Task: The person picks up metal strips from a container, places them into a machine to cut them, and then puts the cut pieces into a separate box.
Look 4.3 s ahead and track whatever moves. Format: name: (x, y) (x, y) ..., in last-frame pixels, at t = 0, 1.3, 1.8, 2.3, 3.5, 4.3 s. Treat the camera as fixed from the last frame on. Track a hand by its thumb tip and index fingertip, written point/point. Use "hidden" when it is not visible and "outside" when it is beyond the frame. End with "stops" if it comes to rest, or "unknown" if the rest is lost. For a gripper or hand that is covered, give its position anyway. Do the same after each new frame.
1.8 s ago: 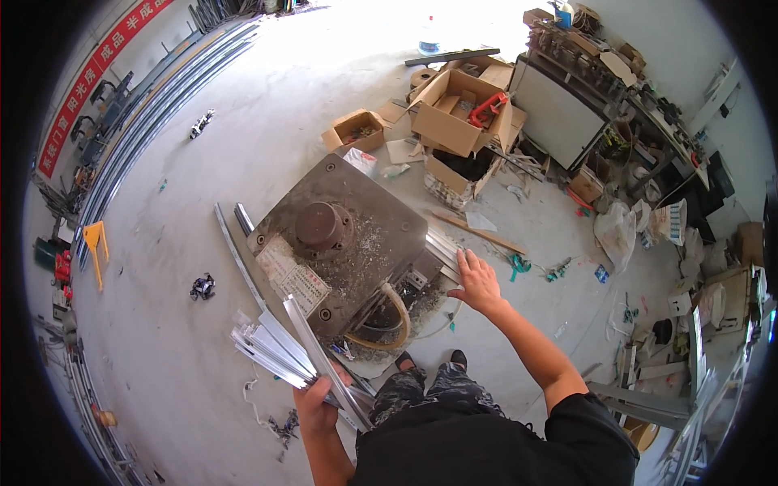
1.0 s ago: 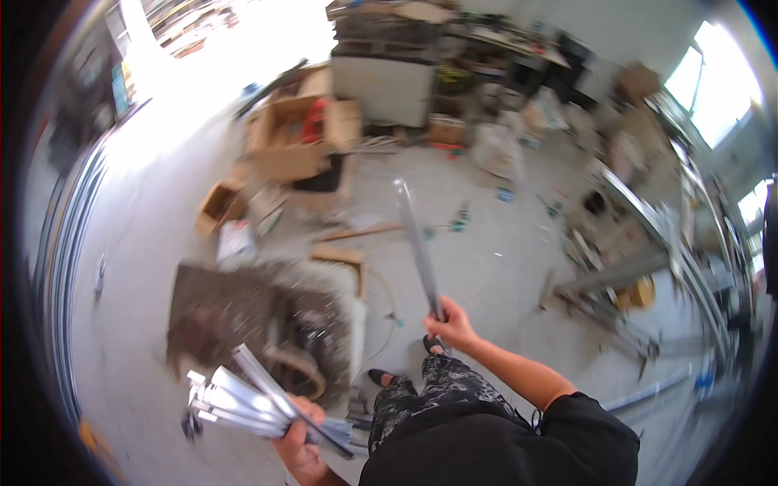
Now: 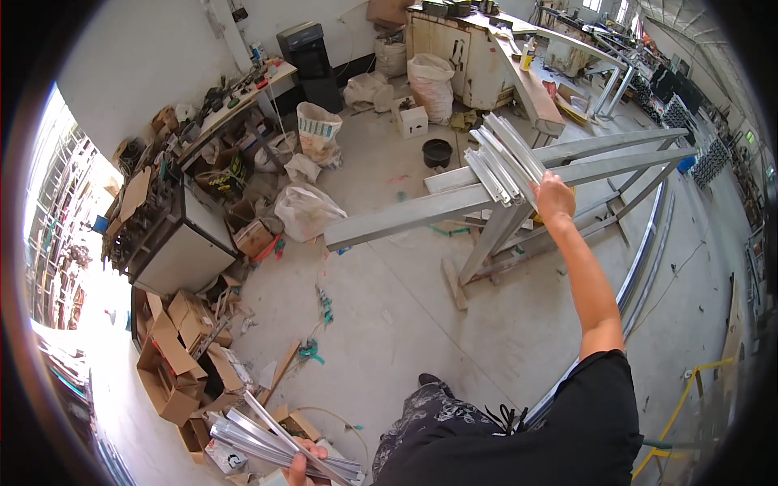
large bundle of metal strips: (280, 446) outside outside outside outside outside
silver metal strip: hidden (322, 481) outside outside outside outside
left hand: (304, 455)/(301, 443) outside/(323, 478) outside outside outside outside
right hand: (532, 185)/(548, 184) (349, 483)/(349, 477) outside outside outside outside

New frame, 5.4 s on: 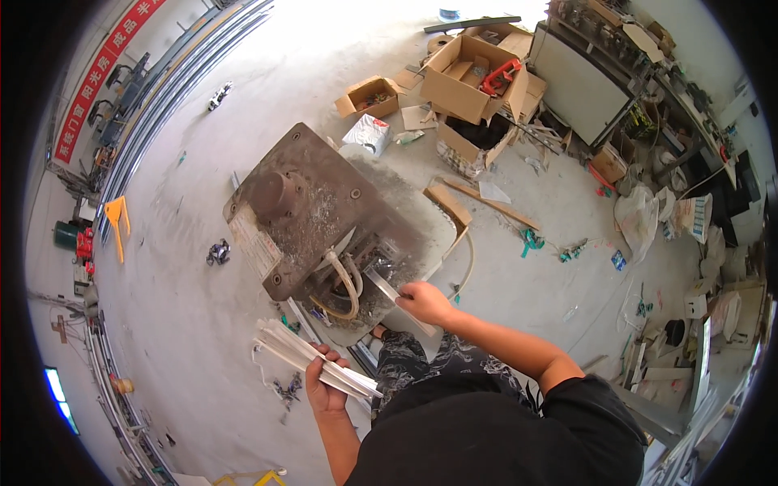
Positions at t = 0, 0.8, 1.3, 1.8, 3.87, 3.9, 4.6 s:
large bundle of metal strips: (316, 360) (342, 377) (341, 379) (336, 375) (363, 355) (365, 356) (381, 360)
silver metal strip: (399, 299) (429, 325) (421, 317) (403, 288) (395, 293) (396, 294) (409, 308)
left hand: (319, 361)/(313, 346) (350, 379)/(344, 364) (346, 381)/(342, 367) (341, 376)/(337, 364) (371, 357)/(373, 346) (374, 357)/(378, 345) (384, 358)/(388, 352)
right hand: (398, 301)/(403, 298) (433, 327)/(430, 330) (403, 304)/(399, 279) (407, 296)/(396, 280) (413, 312)/(414, 319) (413, 313)/(413, 319) (439, 337)/(439, 345)

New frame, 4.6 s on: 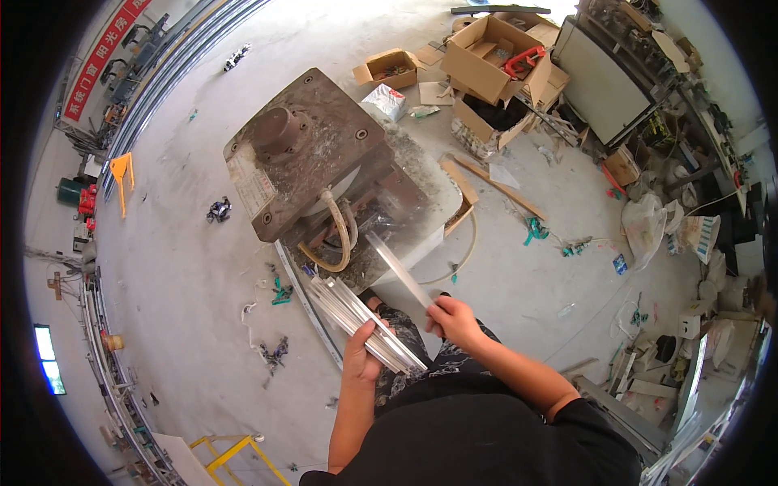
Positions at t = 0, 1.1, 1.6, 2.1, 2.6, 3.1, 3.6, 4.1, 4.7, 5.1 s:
large bundle of metal strips: (367, 326) (349, 319) (353, 321) (341, 319) (311, 304) (322, 306) (355, 344) (367, 342) (470, 330) (581, 420)
silver metal strip: (402, 272) (429, 201) stops
silver metal strip: hidden (401, 251) (397, 254) (388, 256) (390, 256) (383, 251) (395, 266) (400, 273) (412, 289) (395, 255)
left hand: (370, 323)/(376, 318) (363, 317)/(362, 310) (363, 320)/(364, 316) (351, 319)/(352, 315) (317, 299)/(319, 296) (329, 304)/(330, 300) (361, 337)/(363, 334) (372, 339)/(374, 334) (460, 388)/(463, 356) outside/(578, 464)
right hand: (431, 308)/(430, 317) (423, 273)/(430, 268) (412, 277)/(418, 274) (392, 270)/(397, 276) (394, 273)/(400, 280) (386, 264)/(391, 275) (385, 253)/(391, 251) (393, 265)/(402, 266) (407, 284)/(403, 265) (413, 273)/(404, 255)

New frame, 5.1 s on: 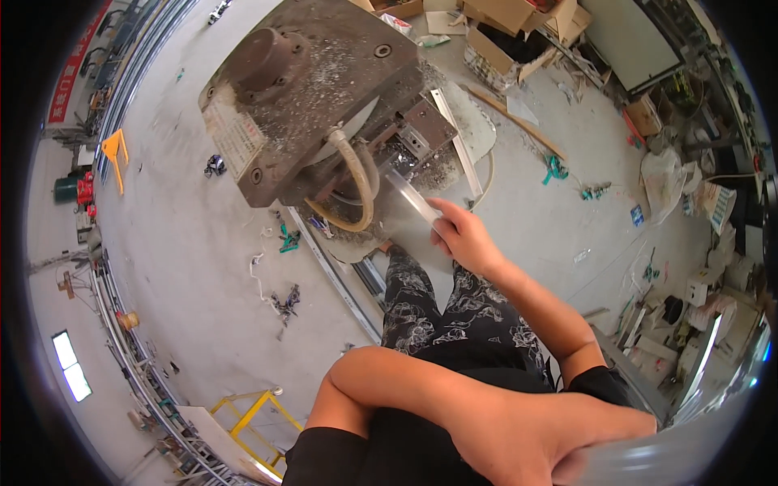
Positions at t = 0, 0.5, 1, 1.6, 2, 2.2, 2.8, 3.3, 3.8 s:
large bundle of metal strips: (656, 456) (669, 430) (586, 258) (479, 248) (459, 239) (463, 247) (443, 283) (427, 278) (437, 265)
silver metal strip: (419, 204) (421, 191) (410, 203) (400, 195) (401, 194) (403, 196) (405, 193) (493, 193) (454, 146)
left hand: outside outside/(656, 470) (619, 267)/(609, 292) (494, 267)/(493, 266) (471, 260)/(477, 257) (476, 273)/(479, 263) (460, 310)/(464, 296) (448, 310)/(451, 298) (455, 278)/(463, 264)
right hand: (440, 224)/(428, 203) (442, 211)/(430, 193) (430, 222)/(424, 213) (415, 211)/(416, 209) (410, 210)/(417, 212) (413, 213)/(418, 214) (426, 224)/(416, 220) (499, 221)/(501, 217) (487, 254)/(490, 251)

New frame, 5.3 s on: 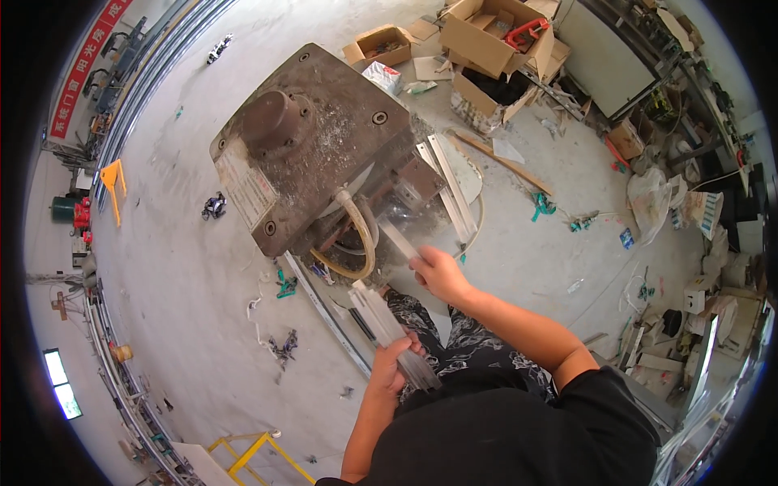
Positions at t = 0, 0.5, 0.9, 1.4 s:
large bundle of metal strips: (394, 337) (341, 335) (323, 329) (362, 344)
silver metal strip: (404, 245) (407, 245) (407, 246) (414, 259)
left hand: (409, 342)/(407, 331) (350, 332)/(349, 326) (329, 322)/(327, 318) (363, 333)/(363, 331)
right hand: (412, 262)/(419, 271) (416, 263)/(422, 274) (413, 260)/(418, 271) (402, 243)/(406, 239)

